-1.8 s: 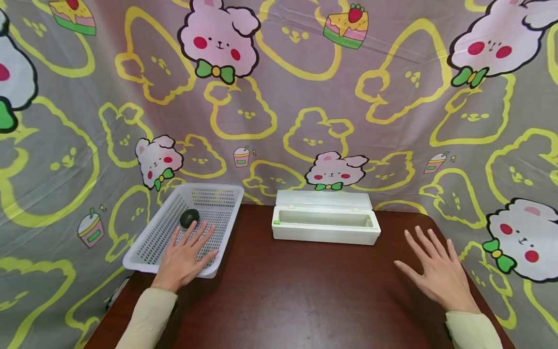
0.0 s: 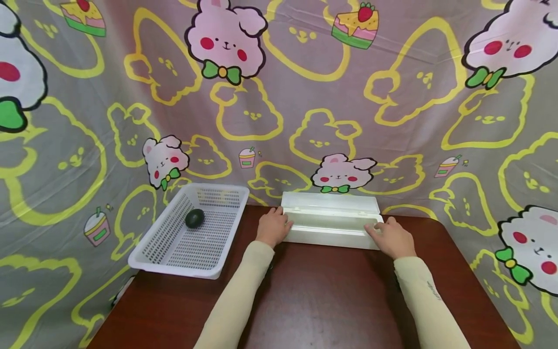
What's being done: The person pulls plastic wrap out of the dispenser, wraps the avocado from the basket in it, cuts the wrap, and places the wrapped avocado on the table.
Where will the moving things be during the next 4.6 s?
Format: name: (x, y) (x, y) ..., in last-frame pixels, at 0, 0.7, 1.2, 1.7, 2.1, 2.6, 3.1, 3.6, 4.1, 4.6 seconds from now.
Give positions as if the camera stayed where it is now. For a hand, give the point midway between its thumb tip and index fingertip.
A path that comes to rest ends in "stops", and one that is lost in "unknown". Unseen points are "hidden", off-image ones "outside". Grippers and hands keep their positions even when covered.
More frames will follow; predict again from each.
clear plastic wrap sheet: hidden hidden hidden (328, 225) (328, 225) (329, 222) (330, 217) (332, 211) stops
left hand: (289, 223) (291, 221) (288, 221) (287, 220) (287, 220) (288, 217) (289, 207) (289, 198) (290, 193) (288, 201)
right hand: (370, 229) (372, 231) (370, 234) (369, 233) (370, 232) (370, 225) (371, 214) (375, 209) (376, 204) (379, 211)

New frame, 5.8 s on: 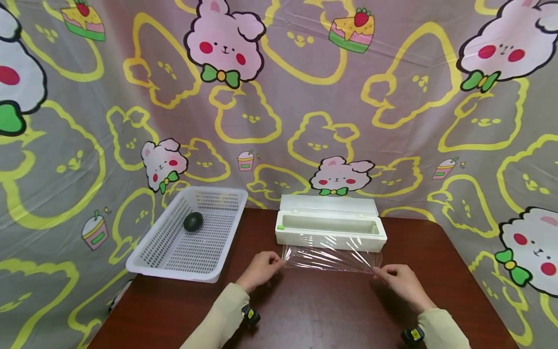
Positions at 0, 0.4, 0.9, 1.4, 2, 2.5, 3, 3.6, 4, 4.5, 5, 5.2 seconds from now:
clear plastic wrap sheet: (331, 254) (331, 255) (332, 254) (332, 251) (332, 236) (333, 226) (333, 216) (336, 233) (338, 263) (336, 281) stops
left hand: (284, 266) (281, 263) (290, 239) (294, 237) (293, 222) (294, 211) (294, 197) (292, 212) (289, 247) (290, 282) (285, 287) (283, 264)
right hand: (375, 276) (377, 271) (373, 247) (368, 242) (370, 230) (370, 217) (377, 205) (385, 224) (386, 256) (384, 286) (386, 279) (387, 264)

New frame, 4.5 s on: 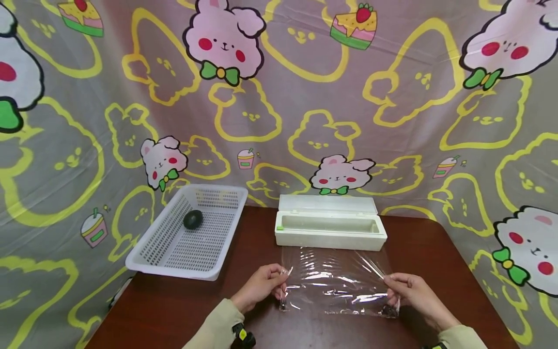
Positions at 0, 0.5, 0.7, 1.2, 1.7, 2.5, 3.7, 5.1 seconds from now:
clear plastic wrap sheet: (336, 279) (335, 277) (333, 277) (331, 271) (332, 265) (331, 251) (331, 239) (331, 244)
left hand: (289, 280) (285, 285) (283, 262) (285, 237) (291, 232) (292, 216) (290, 212) (292, 226)
right hand: (384, 284) (386, 277) (387, 262) (371, 243) (371, 240) (372, 228) (372, 220) (368, 227)

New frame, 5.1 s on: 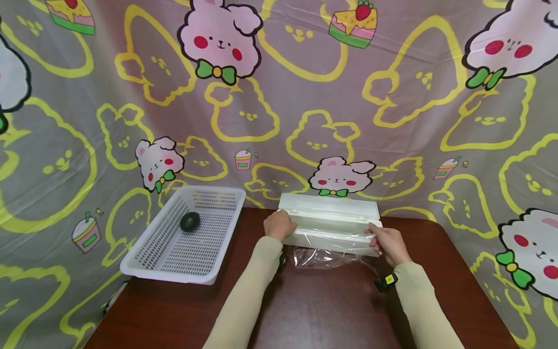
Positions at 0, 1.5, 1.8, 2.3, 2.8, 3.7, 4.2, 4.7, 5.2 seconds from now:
clear plastic wrap sheet: (330, 246) (331, 237) (331, 234) (333, 229) (334, 228) (335, 245) (339, 269) (336, 277) (336, 280)
left hand: (291, 228) (293, 217) (293, 212) (293, 206) (293, 201) (289, 212) (287, 239) (285, 262) (305, 263)
right hand: (368, 229) (369, 219) (370, 216) (373, 206) (376, 201) (381, 218) (377, 252) (365, 277) (364, 274)

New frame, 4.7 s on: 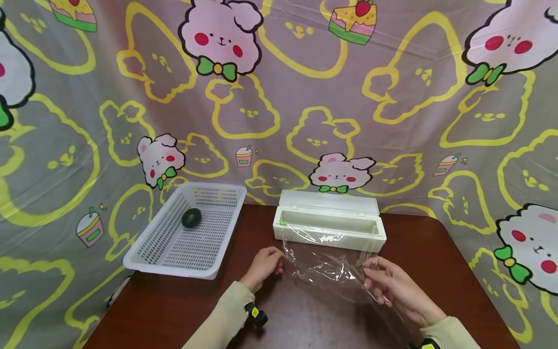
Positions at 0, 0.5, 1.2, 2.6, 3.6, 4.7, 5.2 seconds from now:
clear plastic wrap sheet: (336, 271) (336, 275) (334, 287) (328, 294) stops
left hand: (285, 258) (305, 259) (294, 261) (286, 257) stops

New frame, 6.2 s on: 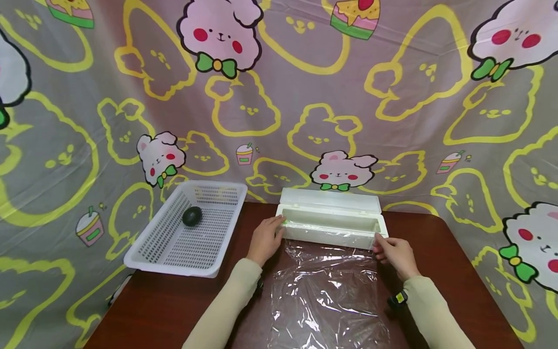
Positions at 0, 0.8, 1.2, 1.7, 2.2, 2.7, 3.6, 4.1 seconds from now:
left hand: (284, 223) (278, 222) (287, 234) (286, 237) (285, 239) (285, 239) (282, 240) (265, 225)
right hand: (375, 241) (372, 242) (372, 242) (375, 244) (375, 245) (375, 247) (385, 237) (380, 216)

